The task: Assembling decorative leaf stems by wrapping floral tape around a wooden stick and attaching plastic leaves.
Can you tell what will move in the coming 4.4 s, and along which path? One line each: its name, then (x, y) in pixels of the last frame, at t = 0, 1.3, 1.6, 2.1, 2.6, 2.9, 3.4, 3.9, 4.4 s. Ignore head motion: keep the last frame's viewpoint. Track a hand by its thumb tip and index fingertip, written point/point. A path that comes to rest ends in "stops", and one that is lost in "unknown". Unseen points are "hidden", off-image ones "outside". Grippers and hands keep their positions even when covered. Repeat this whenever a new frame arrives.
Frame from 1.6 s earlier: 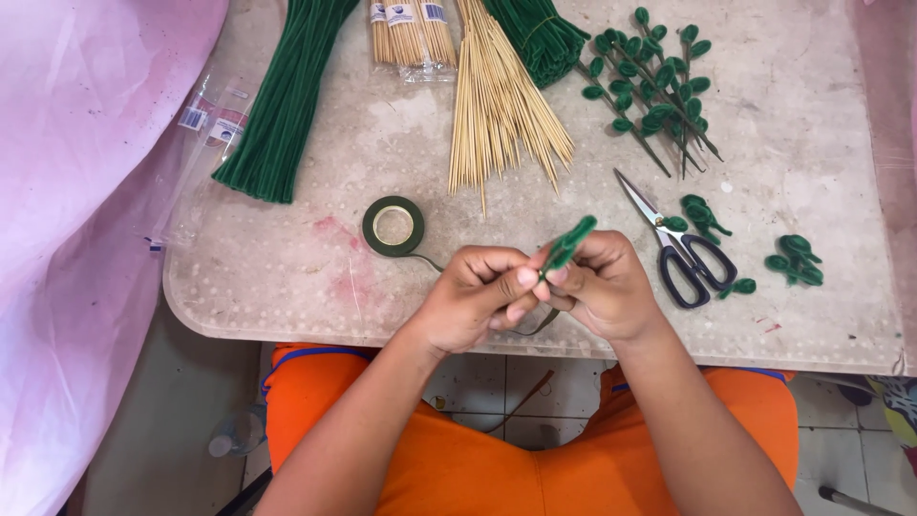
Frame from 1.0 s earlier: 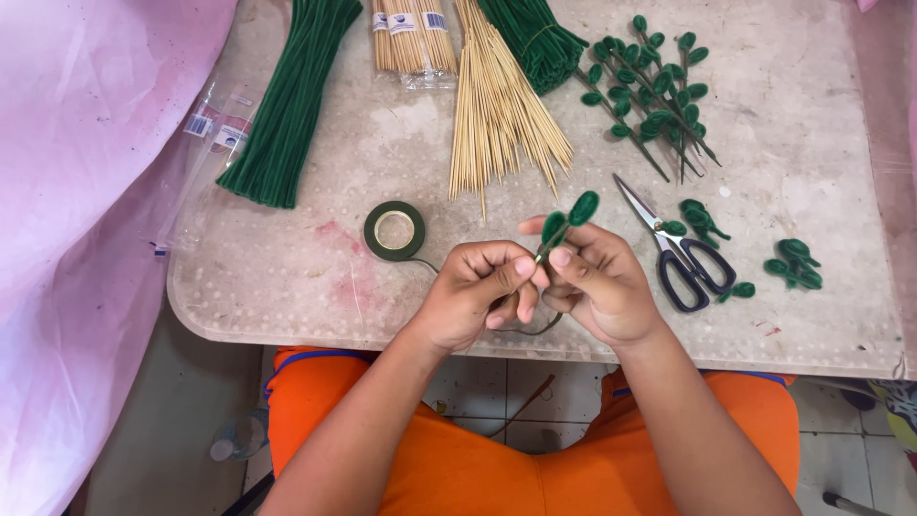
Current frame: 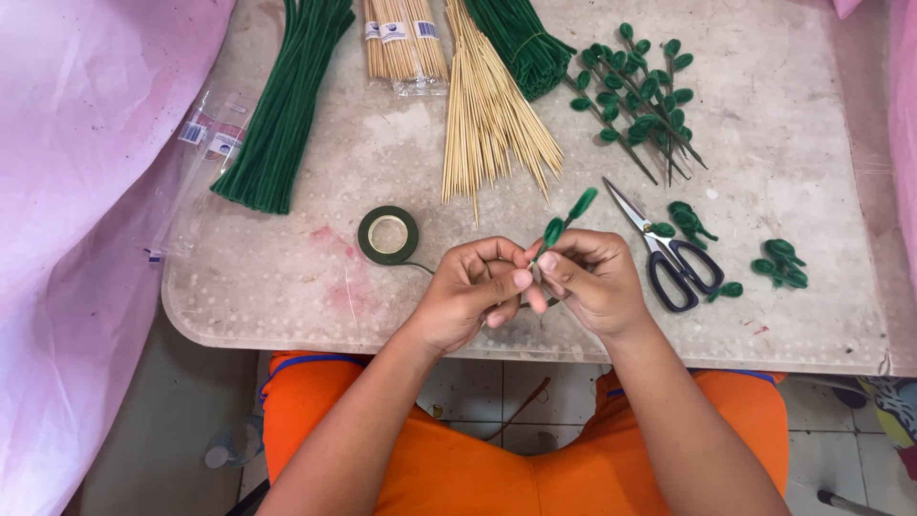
wooden stick with green leaves: (536, 259) (546, 253) (530, 239) (519, 231) (528, 236) (543, 259) (529, 240) (546, 247) (540, 239)
left hand: (532, 274)/(532, 269) (540, 268)/(547, 281) (524, 249)/(533, 255) (519, 246)/(515, 242) (519, 243)/(530, 265) (532, 264)/(535, 307) (516, 244)/(532, 263) (534, 263)/(542, 265) (533, 254)/(538, 266)
right hand: (540, 258)/(531, 254) (528, 253)/(541, 265) (542, 244)/(538, 244) (543, 237)/(541, 234) (545, 226)/(541, 222) (548, 248)/(540, 244) (542, 238)/(529, 230) (539, 247)/(549, 243) (529, 243)/(517, 261)

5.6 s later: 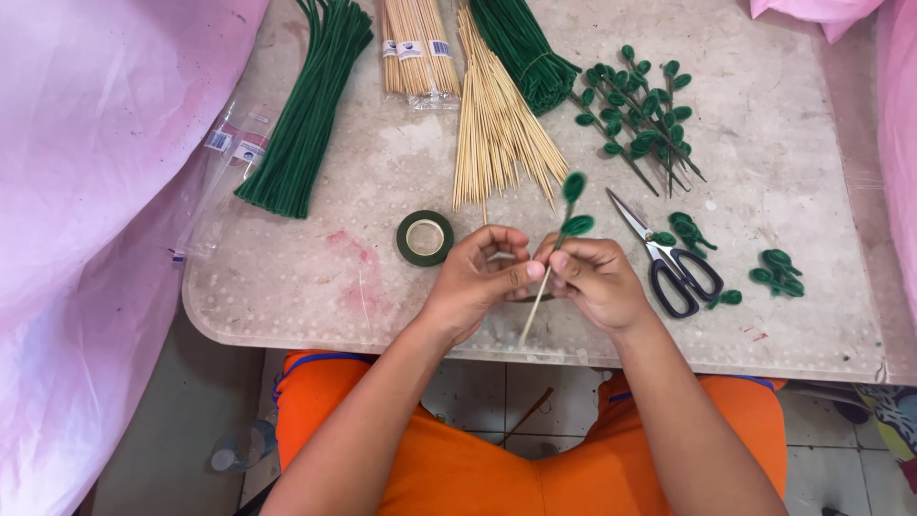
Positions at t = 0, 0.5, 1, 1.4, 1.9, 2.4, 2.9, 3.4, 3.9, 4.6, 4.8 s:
wooden stick with green leaves: (552, 261) (546, 246) (540, 243) (530, 229) (538, 237) (544, 245) (535, 242) (538, 255) (534, 249) (538, 261) (535, 247)
green pipe-cleaner leaf: (663, 238) (663, 238) (663, 238) (666, 238) (644, 219) (585, 228) (560, 249) (558, 261) (551, 254) (554, 265) (551, 251)
left hand: (538, 270)/(525, 243) (537, 266)/(539, 262) (533, 261)/(538, 258) (522, 249)/(525, 256) (533, 254)/(537, 250) (538, 259)/(539, 250) (536, 256)/(538, 249) (533, 273)/(540, 274) (533, 270)/(533, 268) (528, 281)/(531, 282) (528, 268)/(539, 267)
right hand: (553, 255)/(539, 266) (571, 236)/(579, 201) (567, 221)/(558, 229) (667, 246)/(653, 228) (643, 229)/(641, 205) (588, 232)/(586, 221) (557, 249)/(552, 249) (556, 265)/(553, 268) (553, 254)/(549, 259) (547, 278)/(549, 274) (543, 258)/(541, 256)

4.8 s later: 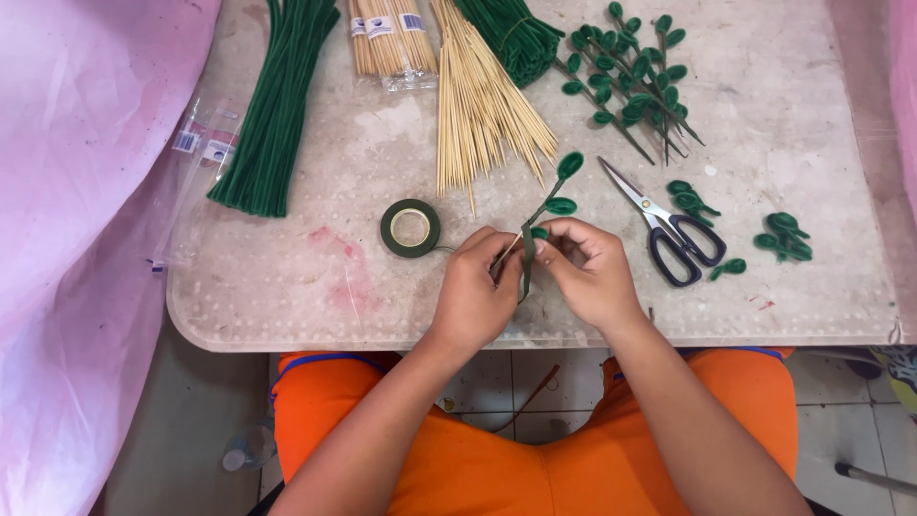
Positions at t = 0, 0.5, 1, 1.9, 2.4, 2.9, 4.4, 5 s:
wooden stick with green leaves: (523, 231) (525, 234) (522, 236) (526, 240) (520, 242) (523, 243) (533, 247) (536, 251)
left hand: (517, 253)/(528, 251) (513, 248)/(530, 246) (510, 256)/(528, 253) (522, 246)/(533, 263) (523, 250)/(522, 276) (523, 251)/(520, 275) (520, 249)/(533, 274) (526, 253)/(535, 283)
right hand: (533, 240)/(531, 239) (540, 225)/(551, 217) (530, 226)/(540, 220) (534, 226)/(549, 220) (528, 231)/(544, 224) (530, 228)/(545, 226) (536, 245)/(532, 241) (532, 242)/(520, 244)

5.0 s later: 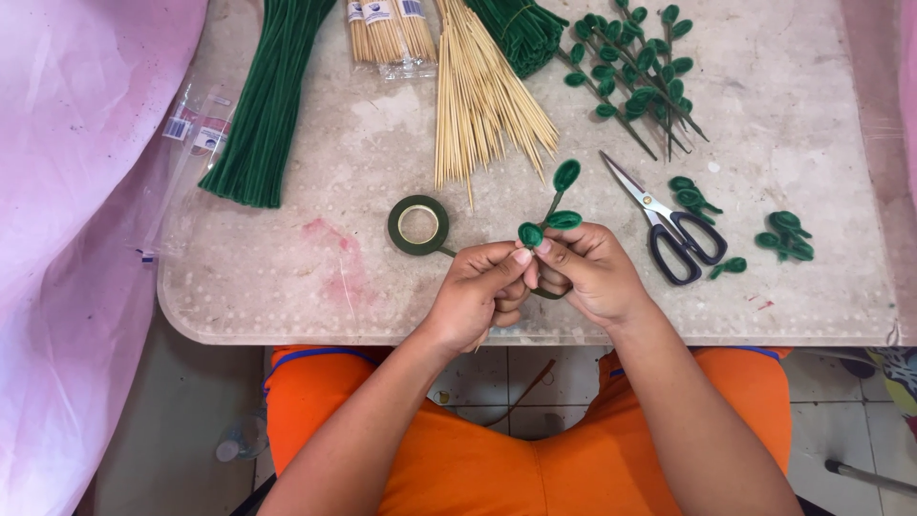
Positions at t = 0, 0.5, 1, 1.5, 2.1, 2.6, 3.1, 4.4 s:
wooden stick with green leaves: (534, 248) (532, 250) (548, 279) (549, 306) (547, 247) (543, 250) (551, 250) (565, 247)
green pipe-cleaner leaf: (530, 234) (528, 236) (539, 273) (547, 297) (558, 223) (557, 230) (564, 219) (585, 230)
left hand: (524, 251)/(533, 281) (521, 249)/(530, 283) (533, 282)/(526, 322) (535, 312)/(528, 344) (541, 262)/(541, 255) (527, 248)/(534, 274) (541, 260)/(548, 269) (551, 263)/(555, 276)
right hand: (531, 239)/(519, 241) (534, 243)/(522, 238) (538, 273)/(527, 277) (546, 303)/(527, 310) (554, 243)/(536, 239) (550, 241)/(534, 239) (558, 245)/(543, 244) (546, 241)/(552, 250)

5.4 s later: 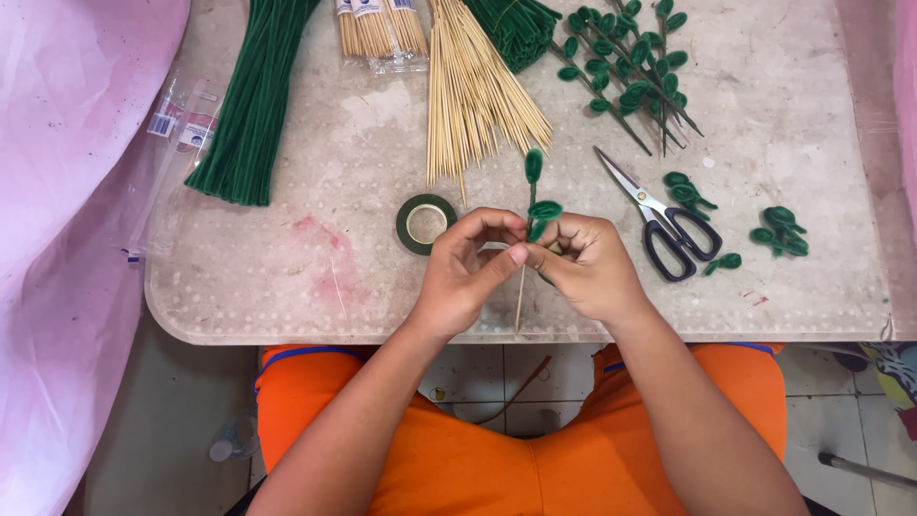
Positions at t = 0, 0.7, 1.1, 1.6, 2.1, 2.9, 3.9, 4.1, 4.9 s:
wooden stick with green leaves: (526, 249) (510, 245) (513, 255) (525, 267) (523, 270) (550, 259) (523, 235) (525, 236) (540, 261)
green pipe-cleaner leaf: (537, 228) (512, 232) (504, 240) (515, 253) (500, 256) (538, 233) (520, 205) (524, 211) (536, 228)
left hand: (528, 251)/(523, 221) (525, 238)/(509, 235) (514, 241)/(516, 241) (526, 255)/(522, 255) (521, 257)/(519, 259) (524, 270)/(525, 260) (512, 250)/(526, 244) (514, 250)/(526, 248) (527, 269)/(540, 293)
right hand: (514, 246)/(527, 253) (494, 240)/(503, 264) (498, 257)/(508, 279) (512, 273)/(522, 289) (515, 271)/(518, 290) (548, 253)/(547, 268) (547, 239)/(538, 240) (551, 245)/(542, 249) (543, 257)/(538, 265)

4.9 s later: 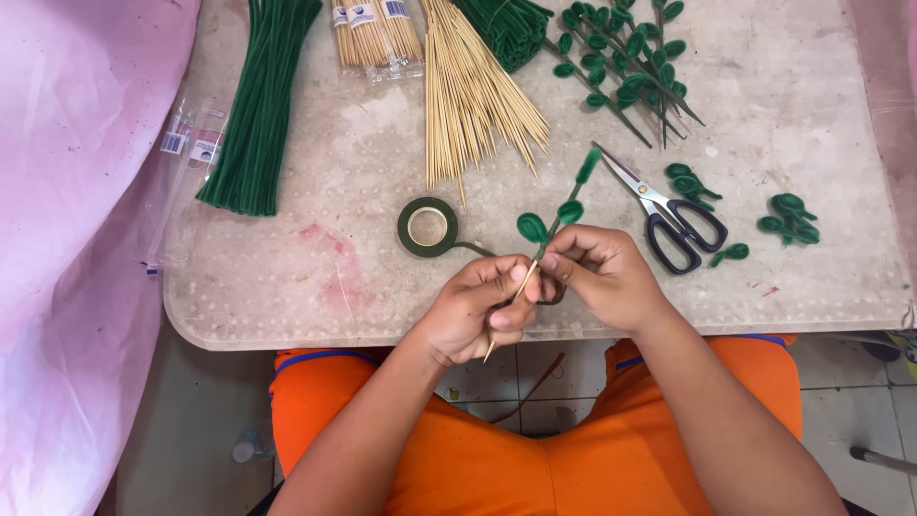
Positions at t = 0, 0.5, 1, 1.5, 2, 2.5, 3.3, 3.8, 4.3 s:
wooden stick with green leaves: (537, 259) (537, 256) (533, 250) (551, 254) (553, 246) (543, 243) (557, 246) (553, 241) (521, 217)
green pipe-cleaner leaf: (532, 226) (546, 201) (528, 220) (575, 249) (574, 217) (572, 229) (558, 226) (544, 211) (511, 184)
left hand: (524, 267)/(537, 291) (526, 260)/(546, 298) (524, 252)/(532, 268) (543, 271)/(549, 277) (541, 260)/(548, 265) (538, 262)/(534, 256) (548, 268)/(552, 270) (546, 262)/(540, 268) (517, 239)/(512, 250)
right hand: (541, 256)/(536, 263) (542, 261)/(536, 269) (540, 257)/(537, 269) (542, 263)/(530, 265) (551, 249)/(538, 248) (546, 244)/(535, 243) (596, 202)/(585, 208) (556, 212)/(560, 218) (707, 186)/(697, 171)

